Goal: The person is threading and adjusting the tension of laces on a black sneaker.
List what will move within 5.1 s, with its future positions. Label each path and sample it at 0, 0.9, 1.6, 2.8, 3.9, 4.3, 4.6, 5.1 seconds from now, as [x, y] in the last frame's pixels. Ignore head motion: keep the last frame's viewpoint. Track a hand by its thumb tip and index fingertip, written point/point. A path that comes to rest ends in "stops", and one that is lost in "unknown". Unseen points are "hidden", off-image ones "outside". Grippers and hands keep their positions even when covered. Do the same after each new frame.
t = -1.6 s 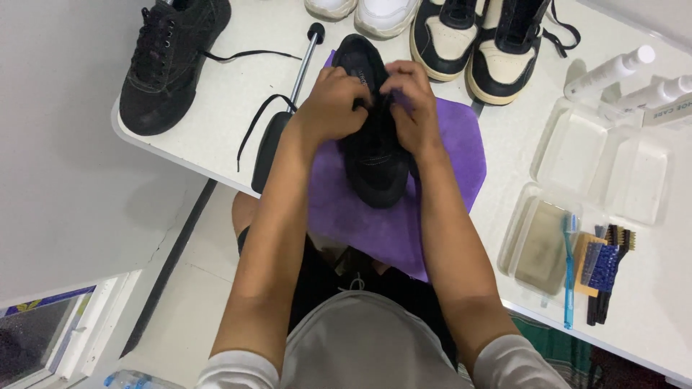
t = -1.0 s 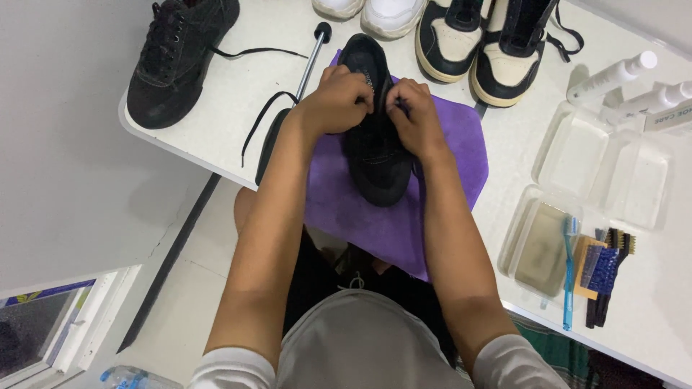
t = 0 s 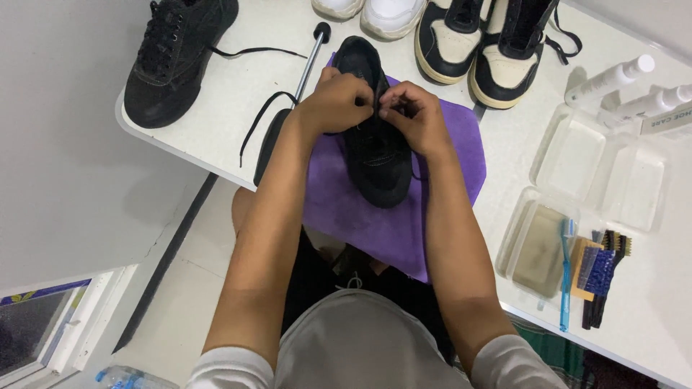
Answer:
left hand: [367, 108]/[364, 123] [369, 109]/[369, 121] [374, 109]/[375, 118] [361, 108]/[356, 120] [376, 138]/[357, 103] [366, 129]/[370, 105] [356, 113]/[374, 87] [362, 109]/[369, 113]
right hand: [380, 111]/[382, 104] [388, 107]/[394, 101] [388, 98]/[380, 98] [392, 98]/[392, 78] [377, 121]/[378, 92] [383, 106]/[383, 89] [383, 107]/[383, 96] [380, 108]/[382, 82]

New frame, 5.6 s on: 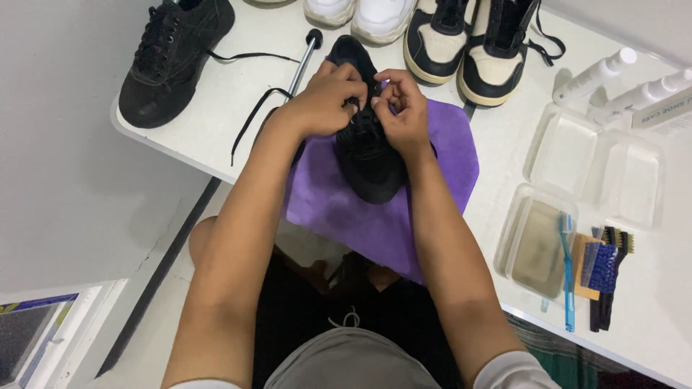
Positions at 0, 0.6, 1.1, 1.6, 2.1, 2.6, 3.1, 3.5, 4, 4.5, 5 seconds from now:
black sneaker: [364, 122] [362, 122] [358, 120] [358, 121] [365, 112] [364, 109] [350, 146] stops
black shoelace: [367, 125] [370, 128] [362, 124] [367, 121] [373, 126] [378, 134] [358, 151] stops
left hand: [352, 108]/[362, 113] [354, 104]/[364, 110] [353, 99]/[371, 109] [347, 112]/[365, 119] [351, 100]/[370, 112] [346, 95]/[366, 109] [341, 134]/[349, 143] [328, 132]/[345, 150] [322, 133]/[338, 153] [324, 134]/[341, 147] [326, 135]/[348, 142]
right hand: [374, 96]/[376, 79] [395, 115]/[387, 103] [375, 138]/[362, 107] [385, 132]/[373, 105] [387, 129]/[384, 97] [406, 110]/[395, 90] [372, 136]/[362, 128] [385, 132]/[355, 144] [387, 134]/[355, 146] [388, 130]/[349, 144] [388, 131]/[354, 140]

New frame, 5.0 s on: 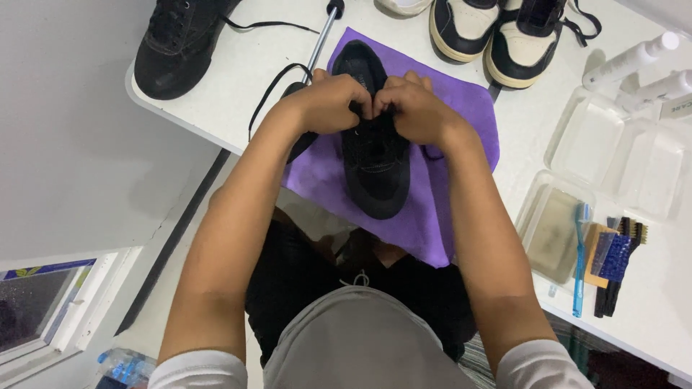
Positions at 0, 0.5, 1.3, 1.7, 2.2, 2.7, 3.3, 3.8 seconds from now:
left hand: [348, 116]/[370, 124] [377, 118]/[382, 119] [388, 117]/[376, 125] [356, 121]/[343, 125] [358, 125]/[351, 129] [350, 120]/[346, 127] [349, 113]/[343, 131] [306, 88]/[320, 110]
right hand: [411, 113]/[375, 122] [391, 106]/[381, 85] [391, 117]/[392, 114] [402, 102]/[407, 95] [387, 119]/[389, 110] [392, 111]/[395, 113] [405, 105]/[411, 114] [429, 97]/[430, 109]

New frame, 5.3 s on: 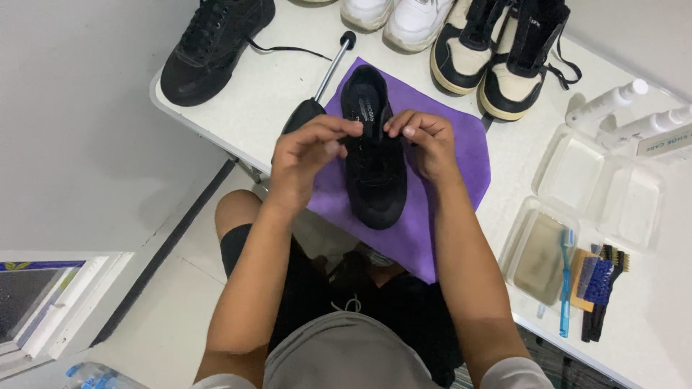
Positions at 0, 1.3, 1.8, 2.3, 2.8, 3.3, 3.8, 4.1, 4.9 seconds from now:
black shoelace: [376, 157] [374, 157] [373, 155] [372, 153] [371, 145] [371, 145] [368, 150] [367, 151] [362, 136]
left hand: [343, 140]/[348, 151] [351, 147]/[355, 150] [337, 141]/[342, 156] [299, 133]/[324, 147] [339, 143]/[356, 139] [340, 149]/[374, 134] [343, 155]/[369, 142] [334, 151]/[361, 149] [291, 143]/[307, 150]
right hand: [404, 129]/[410, 142] [413, 121]/[409, 133] [412, 123]/[407, 135] [418, 120]/[409, 131] [417, 118]/[429, 108] [363, 138]/[374, 134] [367, 129]/[372, 125] [371, 127]/[374, 131] [401, 119]/[397, 128]

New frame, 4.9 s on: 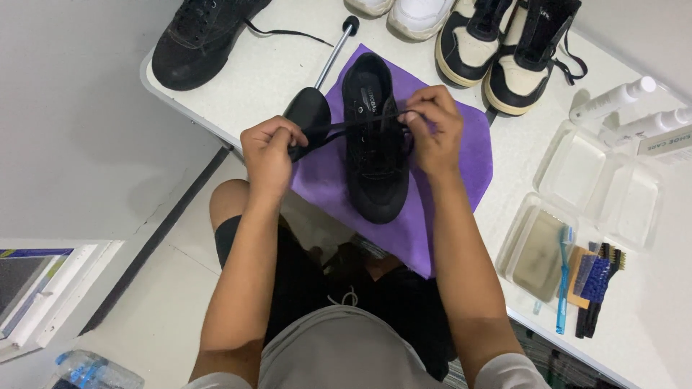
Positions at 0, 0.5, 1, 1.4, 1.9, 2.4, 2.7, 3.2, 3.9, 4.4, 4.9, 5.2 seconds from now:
black shoelace: [365, 128] [364, 135] [371, 143] [383, 148] [378, 145] [375, 146] [384, 139] stops
left hand: [292, 133]/[308, 142] [285, 138]/[303, 149] [318, 146]/[322, 144] [382, 122]/[378, 118] [375, 124]/[374, 123] [364, 115]/[365, 119] [374, 118]/[375, 123] [374, 120]/[371, 130] [380, 122]/[374, 127] [354, 88]/[351, 116] [344, 87]/[348, 108] [331, 89]/[336, 106]
right hand: [407, 111]/[402, 121] [387, 119]/[389, 110] [388, 122]/[387, 122] [391, 124]/[392, 114] [377, 124]/[386, 107] [378, 125]/[392, 108] [389, 121]/[398, 105] [390, 120]/[403, 106] [397, 112]/[402, 98] [413, 101]/[421, 92] [441, 96]/[447, 90] [444, 92]/[451, 94]

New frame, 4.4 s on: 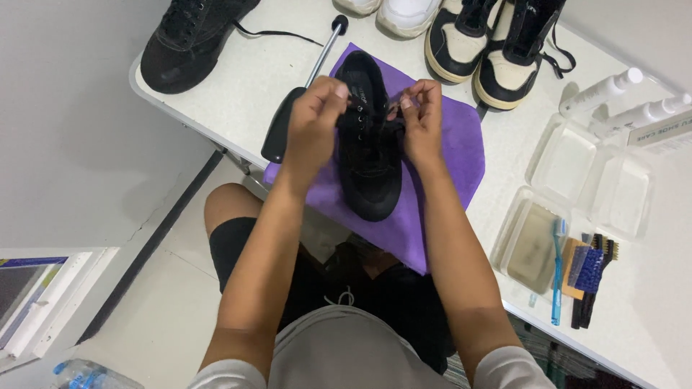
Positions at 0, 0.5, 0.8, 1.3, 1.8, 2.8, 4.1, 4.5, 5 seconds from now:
black shoelace: [374, 135] [374, 137] [373, 136] [373, 138] [373, 137] [372, 134] [376, 137] [377, 137] [402, 125]
left hand: [344, 86]/[342, 114] [334, 86]/[338, 106] [321, 88]/[326, 105] [316, 92]/[330, 89] [328, 99]/[340, 100] [324, 101]/[334, 104] [349, 108]/[360, 113] [342, 109]/[350, 116] [368, 123]/[375, 114]
right hand: [405, 98]/[412, 90] [432, 93]/[437, 87] [435, 89]/[441, 90] [437, 86]/[446, 92] [432, 87]/[438, 86] [406, 95]/[398, 103] [386, 108]/[389, 114] [398, 101]/[391, 113] [477, 87]/[464, 93]

